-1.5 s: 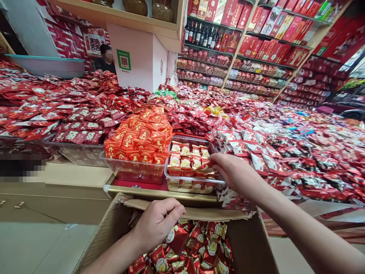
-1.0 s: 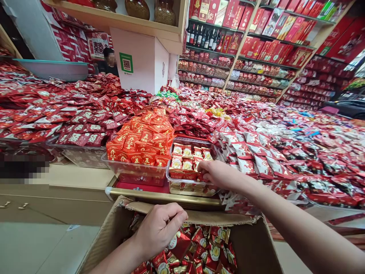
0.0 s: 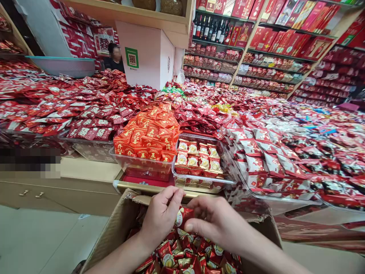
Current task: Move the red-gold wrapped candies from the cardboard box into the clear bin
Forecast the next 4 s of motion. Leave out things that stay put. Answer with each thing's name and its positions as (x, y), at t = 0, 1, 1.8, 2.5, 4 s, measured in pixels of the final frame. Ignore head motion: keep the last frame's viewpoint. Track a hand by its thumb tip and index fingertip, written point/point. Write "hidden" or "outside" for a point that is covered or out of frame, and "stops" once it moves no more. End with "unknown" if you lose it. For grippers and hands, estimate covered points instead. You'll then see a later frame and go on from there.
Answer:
red-gold wrapped candy: (184, 217) (226, 172) (223, 175) (225, 176) hidden
left hand: (182, 192)/(184, 199) (183, 198)/(187, 193) (184, 203)/(188, 196) (187, 207)/(191, 201) (179, 192)/(182, 192)
right hand: (189, 217)/(194, 217) (231, 168)/(230, 175) (225, 177)/(226, 184) (189, 257)/(184, 256) (213, 152)/(212, 153)

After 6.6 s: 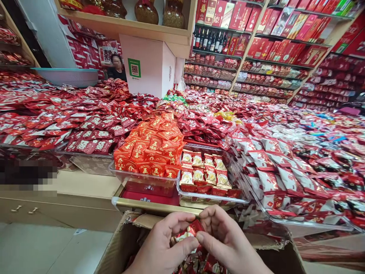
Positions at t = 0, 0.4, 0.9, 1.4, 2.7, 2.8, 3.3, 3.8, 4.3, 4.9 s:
red-gold wrapped candy: (189, 234) (191, 232) (206, 176) (205, 185) stops
left hand: (200, 238)/(197, 219) (197, 233)/(193, 213) (191, 229)/(191, 213) (190, 232)/(194, 217) (193, 234)/(196, 221) (193, 232)/(196, 221) (193, 233)/(196, 223) (192, 234)/(196, 223) stops
right hand: (199, 230)/(204, 229) (202, 228)/(203, 233) (213, 170)/(210, 172) (208, 178)/(206, 182) (210, 181)/(209, 185) (210, 181)/(209, 185) (212, 179)/(209, 183) (211, 183)/(210, 186) (202, 178)/(211, 186) (203, 184)/(202, 185)

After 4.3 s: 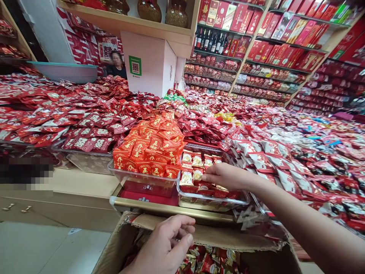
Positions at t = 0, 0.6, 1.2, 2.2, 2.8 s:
right hand: (202, 178)/(211, 187) (203, 185)/(203, 186) (205, 178)/(201, 180) (204, 183)/(203, 187) (203, 174)/(203, 177)

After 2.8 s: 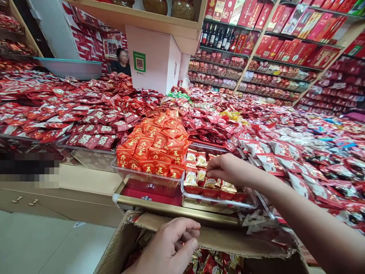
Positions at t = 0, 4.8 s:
red-gold wrapped candy: (210, 183) (214, 177)
left hand: (194, 241)/(200, 231) (205, 264)/(207, 233)
right hand: (209, 175)/(208, 178) outside

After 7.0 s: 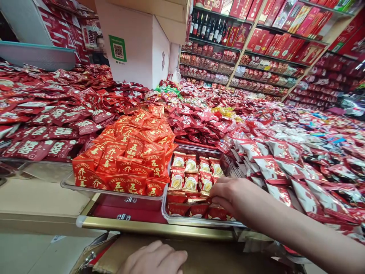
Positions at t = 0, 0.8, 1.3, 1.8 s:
right hand: (217, 195)/(218, 205) (225, 200)/(220, 210) outside outside

